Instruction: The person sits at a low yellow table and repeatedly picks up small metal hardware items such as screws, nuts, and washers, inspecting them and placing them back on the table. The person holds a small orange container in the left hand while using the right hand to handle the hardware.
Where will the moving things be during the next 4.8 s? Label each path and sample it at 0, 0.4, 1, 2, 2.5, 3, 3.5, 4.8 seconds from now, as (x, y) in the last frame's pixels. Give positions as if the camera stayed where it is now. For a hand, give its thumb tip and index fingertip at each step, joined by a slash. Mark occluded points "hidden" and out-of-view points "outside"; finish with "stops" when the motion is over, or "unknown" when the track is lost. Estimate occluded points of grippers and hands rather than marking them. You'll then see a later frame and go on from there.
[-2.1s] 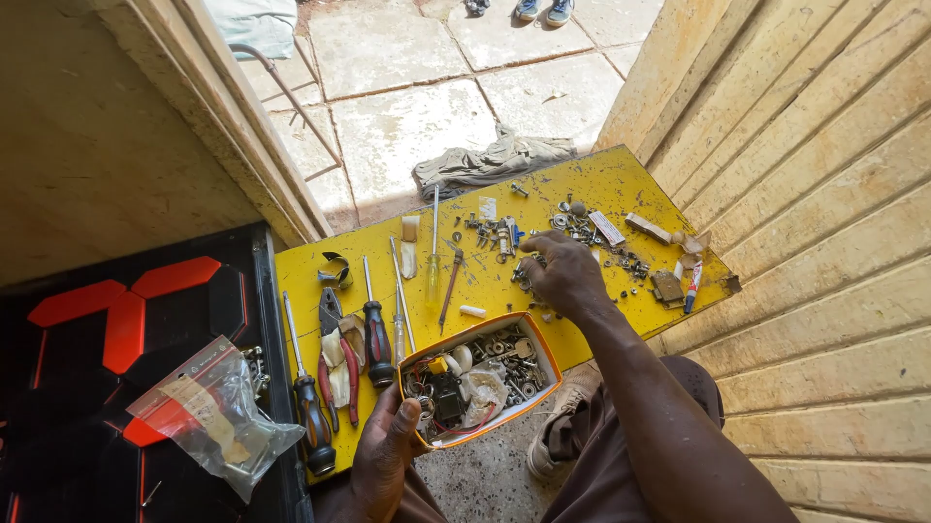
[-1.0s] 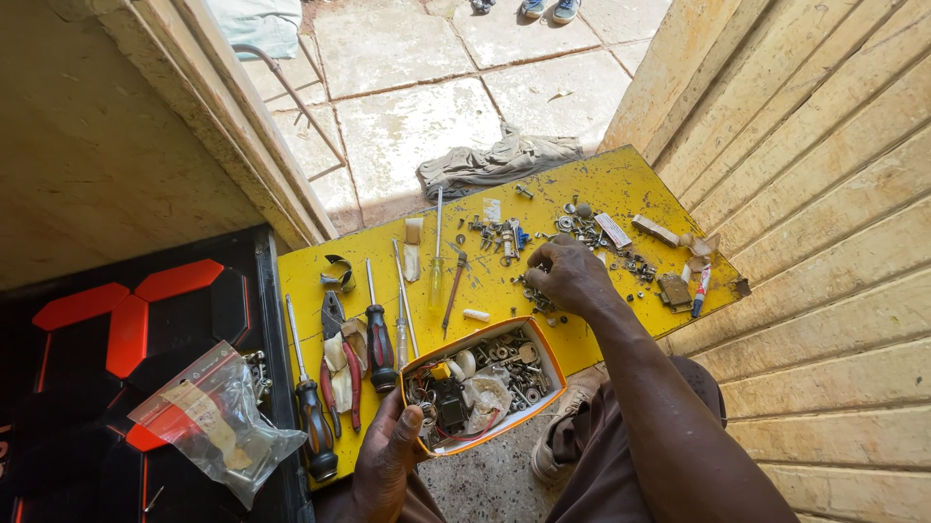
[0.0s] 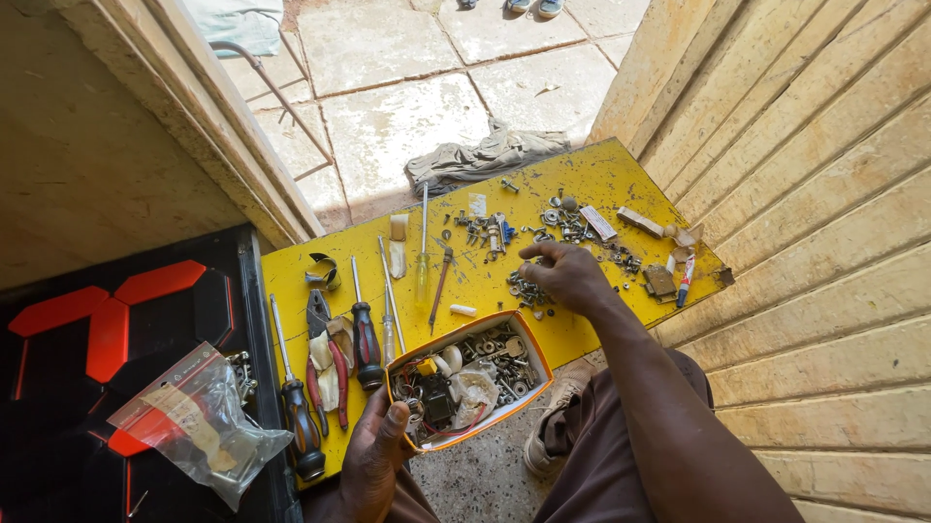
handful of small screws and nuts: hidden (555, 267) hidden hidden hidden hidden (550, 248) hidden
right hand: (523, 269)/(520, 259) (546, 250)/(541, 244) (507, 283)/(505, 270) (521, 251)/(519, 256) (508, 270)/(497, 262) (510, 259)/(509, 250) (560, 229)/(537, 225) (510, 270)/(506, 265)

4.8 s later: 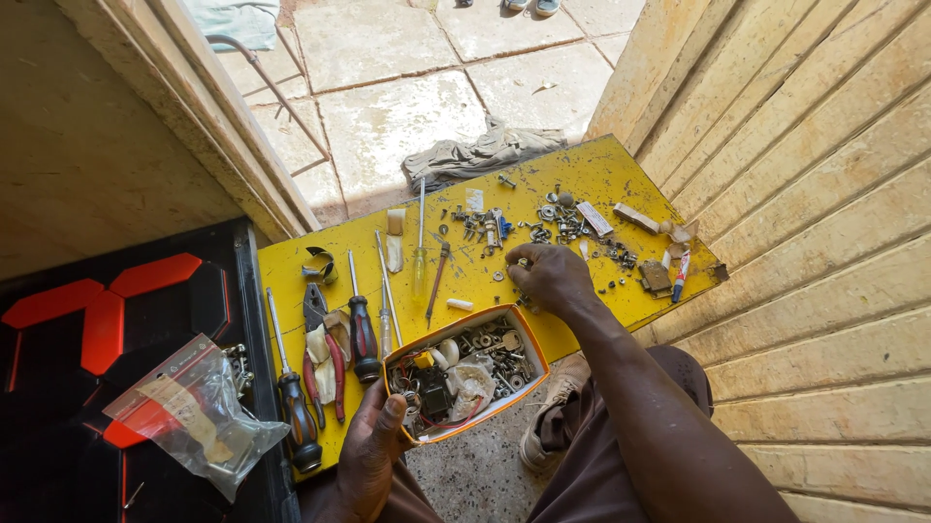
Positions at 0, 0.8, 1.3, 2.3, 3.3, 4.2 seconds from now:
left hand: (397, 394)/(399, 364) (395, 392)/(392, 363) (395, 392)/(386, 366) (392, 393)/(382, 365) (390, 393)/(378, 369) (392, 393)/(386, 365)
right hand: (511, 268)/(507, 264) (523, 261)/(513, 266) (484, 301)/(469, 300) (537, 256)/(534, 251) (592, 230)/(571, 221) (525, 256)/(524, 255)

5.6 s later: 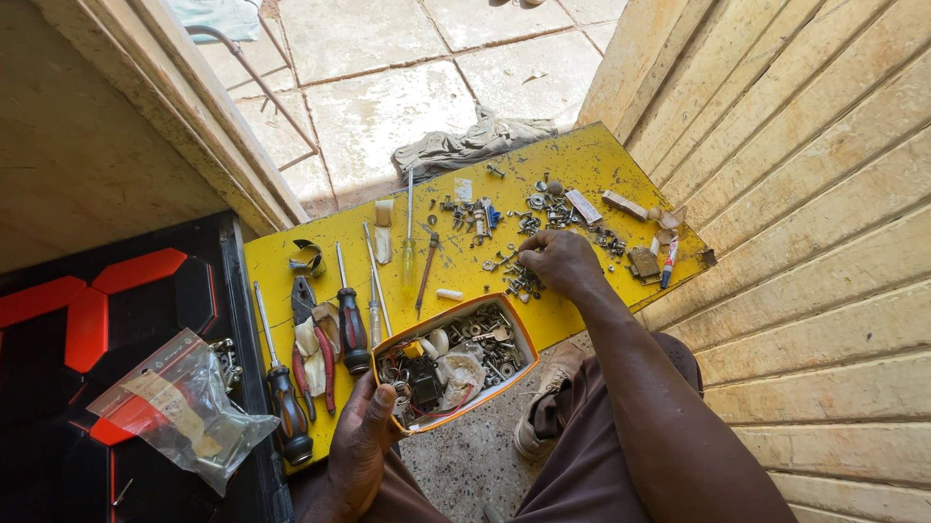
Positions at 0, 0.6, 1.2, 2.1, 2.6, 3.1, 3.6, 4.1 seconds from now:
left hand: (383, 388)/(373, 362) (383, 388)/(372, 361) (385, 388)/(375, 362) (395, 362)/(377, 350) (402, 362)/(407, 353) stops
right hand: (519, 255)/(520, 254) (521, 250)/(514, 246) (519, 244)/(523, 242) (506, 258)/(503, 251) (498, 257)/(502, 258) (508, 243)/(504, 243) (506, 249)/(510, 247) (493, 269)/(491, 260)

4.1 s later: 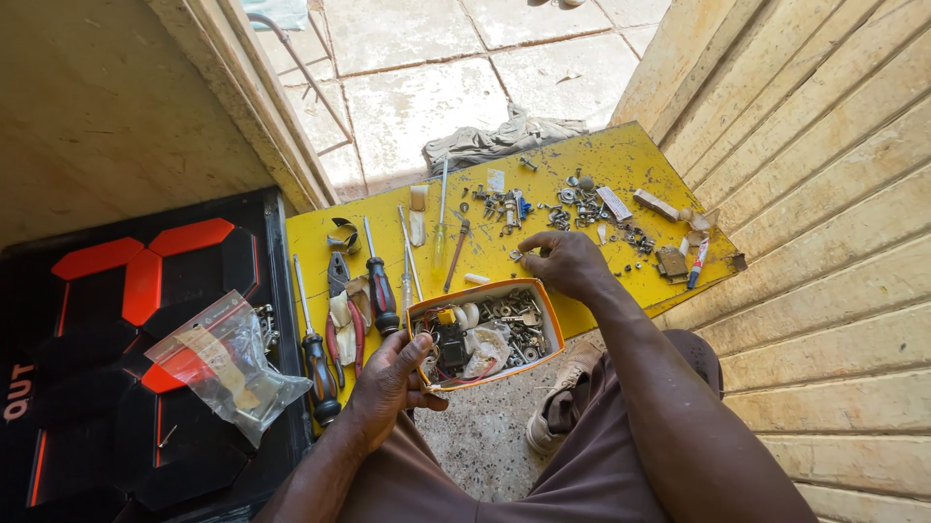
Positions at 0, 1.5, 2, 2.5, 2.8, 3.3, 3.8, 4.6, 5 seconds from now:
right hand: (523, 259)/(520, 251) (545, 265)/(545, 265) (556, 241)/(543, 257) (589, 221)/(564, 222) (546, 259)/(542, 261) (585, 237)/(563, 227) (522, 261)/(522, 258) (542, 255)/(538, 245) (539, 262)/(537, 257)

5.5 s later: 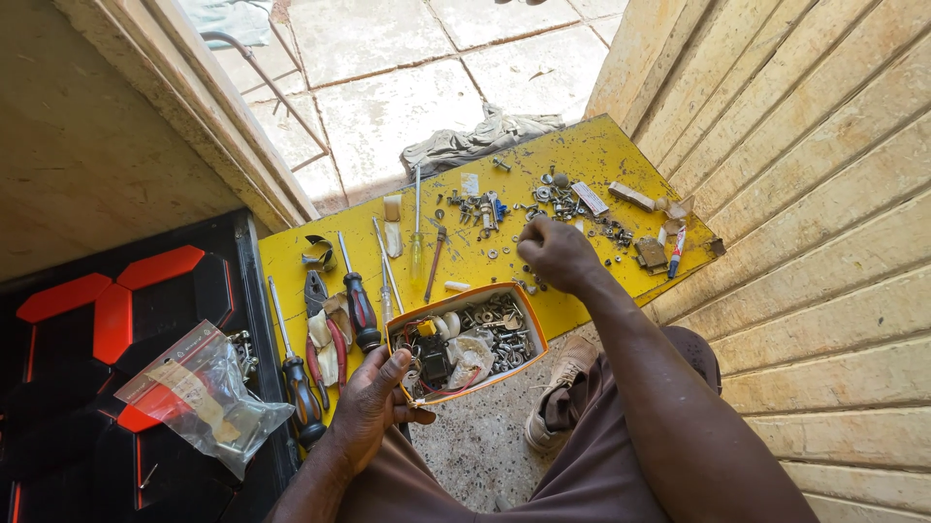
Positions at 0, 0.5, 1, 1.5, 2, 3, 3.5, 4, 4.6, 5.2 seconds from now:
handful of small screws and nuts: hidden hidden (571, 246) hidden hidden hidden (592, 244) (570, 253) (538, 267) hidden
left hand: (406, 353)/(415, 345) (406, 353)/(399, 339) (393, 354)/(380, 344) (384, 351)/(404, 344) (391, 350)/(395, 335) (395, 354)/(399, 338) (394, 353)/(401, 340) (397, 354)/(395, 339) (398, 356)/(408, 342) (397, 353)/(405, 336)
right hand: (523, 246)/(522, 248) (527, 283)/(524, 271) (579, 238)/(560, 225) (517, 284)/(516, 280) (523, 279)/(521, 265) (526, 264)/(531, 264) (591, 229)/(577, 223) (541, 275)/(543, 273) (539, 242)/(528, 256) (570, 218)/(565, 212)

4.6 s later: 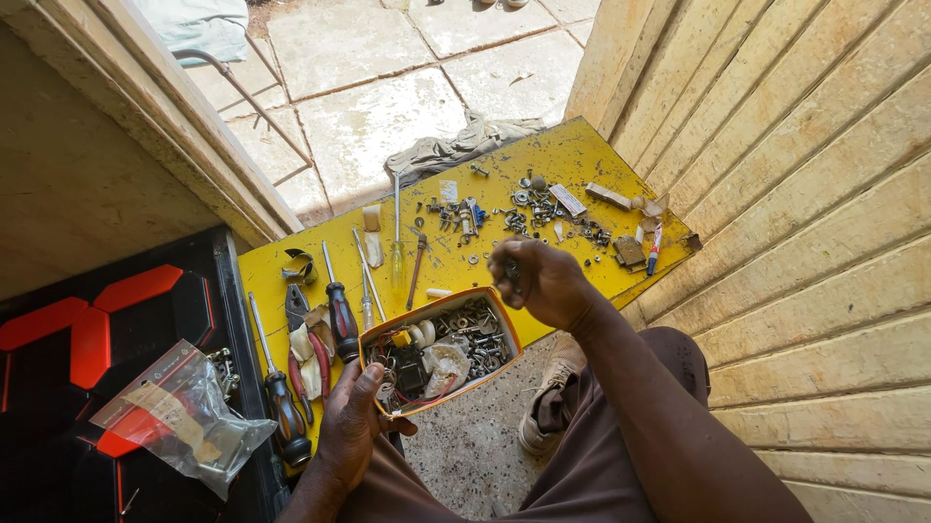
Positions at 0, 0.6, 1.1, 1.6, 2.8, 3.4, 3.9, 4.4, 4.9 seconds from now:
left hand: (377, 367)/(389, 352) (375, 364)/(386, 347) (373, 359)/(372, 345) (380, 360)/(387, 340) (372, 359)/(377, 343) (373, 349)/(384, 336) (376, 350)/(365, 336) (378, 348)/(369, 333) (377, 347)/(376, 328)
right hand: (512, 247)/(502, 261) (544, 221)/(540, 216) (518, 213)/(514, 202) (536, 206)/(534, 200) (571, 215)/(556, 226) (510, 258)/(502, 245) (534, 225)/(513, 228) (484, 266)/(466, 262) (537, 230)/(522, 228)

